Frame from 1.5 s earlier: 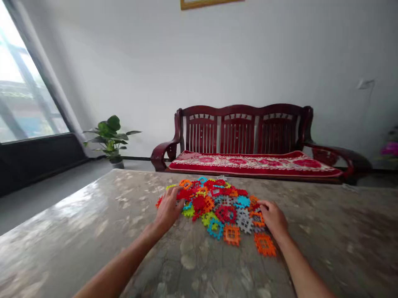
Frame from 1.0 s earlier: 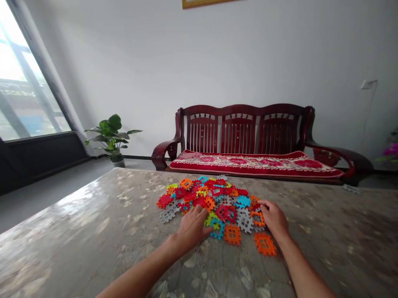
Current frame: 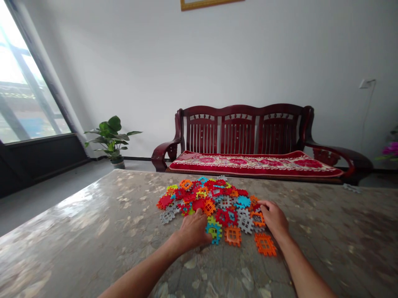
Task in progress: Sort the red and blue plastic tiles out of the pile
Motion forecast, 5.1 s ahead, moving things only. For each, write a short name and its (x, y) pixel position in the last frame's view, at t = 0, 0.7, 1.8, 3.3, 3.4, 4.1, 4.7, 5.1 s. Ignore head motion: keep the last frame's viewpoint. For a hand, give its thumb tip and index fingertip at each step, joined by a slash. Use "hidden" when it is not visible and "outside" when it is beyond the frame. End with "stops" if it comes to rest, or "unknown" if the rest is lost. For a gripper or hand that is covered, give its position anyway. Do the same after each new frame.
left hand: (207, 236)/(205, 229) (199, 219)/(201, 214) (163, 205)/(164, 196) (172, 201)/(174, 201) stops
right hand: (263, 205)/(258, 203) (263, 205)/(258, 203) (253, 208)/(253, 210) (225, 174)/(223, 175) (222, 175)/(222, 174) (230, 188)/(228, 191) (241, 215)/(230, 193) (238, 210)/(231, 196)

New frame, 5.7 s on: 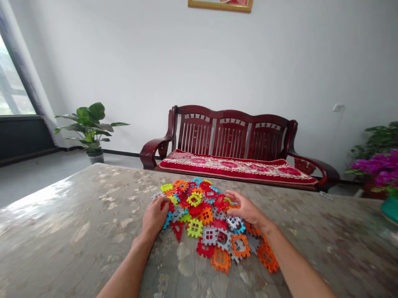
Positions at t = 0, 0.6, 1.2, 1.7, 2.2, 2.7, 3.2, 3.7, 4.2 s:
left hand: (166, 203)/(170, 201) (167, 203)/(170, 202) (167, 201)/(170, 198) (215, 249)/(217, 225) (220, 259)/(224, 230) (222, 240)/(220, 239) (210, 220)/(215, 212) (212, 230)/(210, 207) (208, 230)/(212, 220)
right hand: (228, 211)/(226, 192) (237, 228)/(232, 209) (240, 219)/(237, 219) (234, 226)/(232, 207) (240, 273)/(224, 224) (238, 242)/(225, 225) (231, 215)/(234, 196) (231, 221)/(232, 203) (232, 223)/(228, 209)

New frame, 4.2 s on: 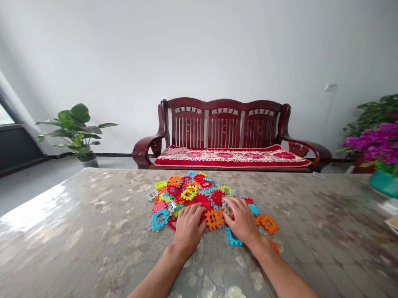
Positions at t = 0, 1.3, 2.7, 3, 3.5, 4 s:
left hand: (204, 221)/(208, 211) (195, 207)/(198, 202) (239, 238)/(238, 220) (232, 223)/(233, 220) (213, 202)/(217, 198) (202, 202)/(198, 191)
right hand: (227, 212)/(222, 199) (246, 194)/(243, 186) unknown

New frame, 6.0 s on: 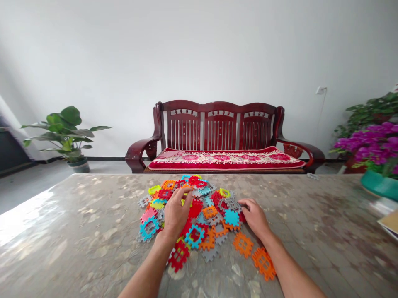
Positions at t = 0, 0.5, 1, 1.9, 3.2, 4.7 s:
left hand: (191, 193)/(192, 192) (197, 205)/(193, 193) (192, 213)/(193, 206) (190, 195)/(190, 202) (175, 206)/(167, 196) (180, 194)/(176, 202)

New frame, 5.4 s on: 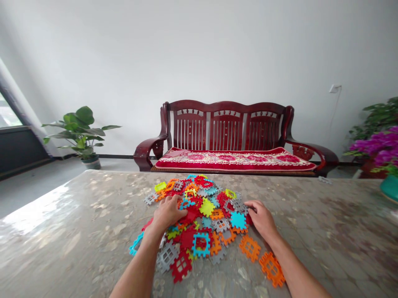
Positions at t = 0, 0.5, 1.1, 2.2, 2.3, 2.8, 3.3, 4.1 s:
solid orange plastic tile: hidden hidden (186, 204) (191, 200) (191, 199) (193, 194) (203, 195) (219, 211)
left hand: (184, 211)/(180, 199) (178, 204)/(178, 199) (184, 195)/(183, 188) unknown
right hand: (251, 210)/(244, 205) (251, 209)/(244, 205) (251, 210)/(244, 205) (250, 209)/(244, 205) (250, 209)/(244, 205) (250, 209)/(244, 205) (250, 206)/(243, 202) (229, 216)/(223, 205)

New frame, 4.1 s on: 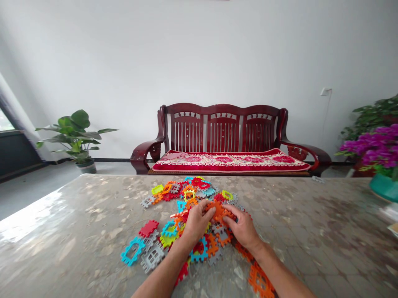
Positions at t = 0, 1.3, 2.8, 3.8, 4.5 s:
pile of colorful plastic tiles: (194, 220) (195, 222) (208, 216) (216, 215) (219, 215)
solid orange plastic tile: (216, 212) (189, 203) (192, 205) stops
left hand: (217, 210)/(216, 209) (186, 196)/(188, 189) (218, 271)/(210, 221) (229, 270)/(226, 226) (242, 239)/(245, 222)
right hand: (225, 217)/(220, 206) (256, 203)/(251, 202) (241, 207)/(238, 200) (242, 207)/(241, 201) (243, 207)/(240, 206)

